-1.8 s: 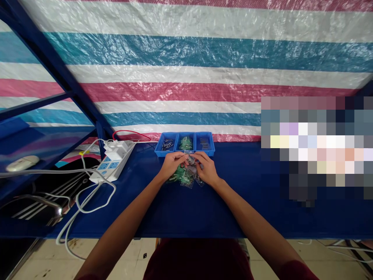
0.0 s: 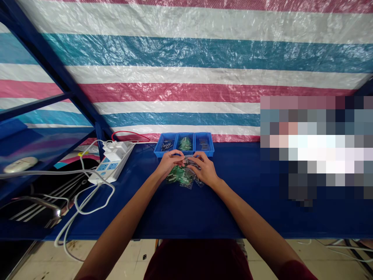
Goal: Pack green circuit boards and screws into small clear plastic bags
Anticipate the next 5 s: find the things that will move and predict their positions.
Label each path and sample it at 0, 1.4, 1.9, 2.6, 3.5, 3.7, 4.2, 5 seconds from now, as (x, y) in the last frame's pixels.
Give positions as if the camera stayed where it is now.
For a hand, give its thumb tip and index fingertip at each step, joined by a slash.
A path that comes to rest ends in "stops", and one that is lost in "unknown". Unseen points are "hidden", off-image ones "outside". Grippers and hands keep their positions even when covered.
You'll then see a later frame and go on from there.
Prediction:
right hand: (190, 165)/(188, 160) (198, 157)/(194, 155) (197, 159)/(193, 157) (191, 162)/(189, 161) (195, 159)/(194, 162) (199, 156)/(196, 159) (197, 158)/(193, 156) (193, 161)/(191, 163)

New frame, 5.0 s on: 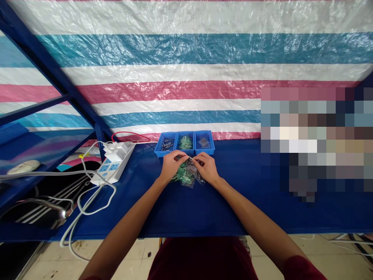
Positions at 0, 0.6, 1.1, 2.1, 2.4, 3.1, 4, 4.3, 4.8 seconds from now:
bunch of small dark screws: (178, 158) (177, 156) (177, 157) (178, 160) (180, 160) (180, 160) (178, 160) (178, 160) (166, 146)
left hand: (188, 156)/(187, 158) (184, 153)/(183, 153) (183, 153)/(184, 153) (188, 157)/(189, 157) (190, 158)/(187, 160) (187, 156)/(190, 153) (190, 157)/(189, 157) (188, 156)/(188, 159) (169, 146)/(167, 143)
right hand: (193, 159)/(191, 162) (192, 159)/(193, 166) (194, 158)/(194, 165) (193, 159)/(190, 161) (194, 158)/(191, 160) (195, 156)/(196, 166) (193, 158)/(192, 162) (195, 156)/(197, 166) (195, 157)/(198, 168)

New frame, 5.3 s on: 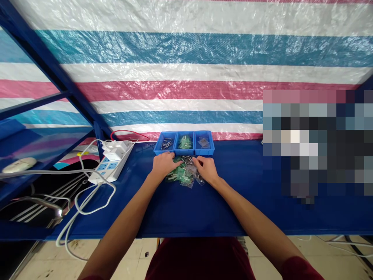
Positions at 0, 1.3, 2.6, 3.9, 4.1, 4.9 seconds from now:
small clear bag with green parts: hidden (188, 163) (190, 161) (189, 158) (192, 156) (194, 159)
left hand: (182, 162)/(173, 160) (191, 160)/(189, 160) (188, 157)/(188, 159) (187, 154)/(187, 154) (189, 156)/(191, 157) (188, 154)/(192, 158)
right hand: (194, 158)/(198, 168) (195, 157)/(195, 163) (196, 157)/(192, 159) (198, 160)/(191, 155) (198, 157)/(195, 157) (202, 158)/(193, 161)

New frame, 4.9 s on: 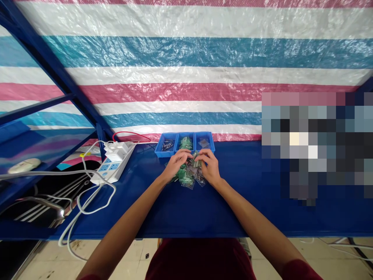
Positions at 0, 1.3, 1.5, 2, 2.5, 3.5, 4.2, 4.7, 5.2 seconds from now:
left hand: (189, 155)/(192, 159) (183, 159)/(184, 153) (185, 180)/(184, 161) (188, 176)/(186, 158) (187, 155)/(189, 155) (189, 161)/(188, 164) (191, 164)/(190, 166) (188, 160)/(187, 162) (185, 159)/(185, 159)
right hand: (202, 159)/(194, 161) (196, 160)/(194, 159) (194, 165)/(195, 163) (196, 163)/(196, 164) (195, 158)/(193, 161) (196, 158)/(194, 161) (197, 157)/(195, 159) (195, 158)/(193, 160) (197, 156)/(194, 157)

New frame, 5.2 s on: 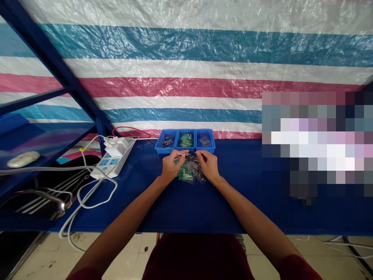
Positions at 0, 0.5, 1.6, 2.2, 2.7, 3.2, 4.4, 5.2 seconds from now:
left hand: (185, 155)/(185, 156) (188, 156)/(191, 154) (189, 156)/(188, 158) (187, 155)/(186, 155) (187, 154)/(184, 156) (188, 156)/(189, 156) (189, 157)/(190, 155) (192, 161)/(190, 163)
right hand: (198, 153)/(194, 155) (198, 153)/(194, 155) (195, 156)/(193, 158) (191, 159)/(191, 163) (194, 156)/(193, 162) (195, 155)/(194, 161) (194, 156)/(192, 158) (195, 155)/(193, 157)

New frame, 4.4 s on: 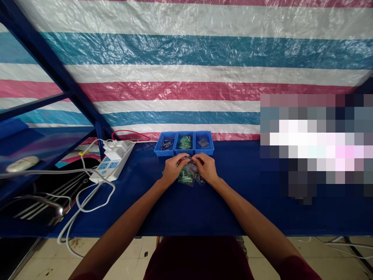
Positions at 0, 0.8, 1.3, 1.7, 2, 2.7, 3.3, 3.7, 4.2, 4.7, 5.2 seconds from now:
bunch of small dark screws: (179, 163) (180, 165) (178, 163) (178, 163) (178, 163) (178, 163) (178, 163) (176, 161) (175, 160) (177, 163) (167, 146)
left hand: (188, 159)/(189, 157) (191, 164)/(189, 165) (188, 159)/(190, 157) (188, 159)/(189, 158) (188, 160)/(190, 156) (185, 158)/(189, 157) (187, 159)/(189, 155) (187, 158)/(186, 161) (185, 157)/(184, 157) (187, 158)/(189, 159) (168, 149)/(170, 145)

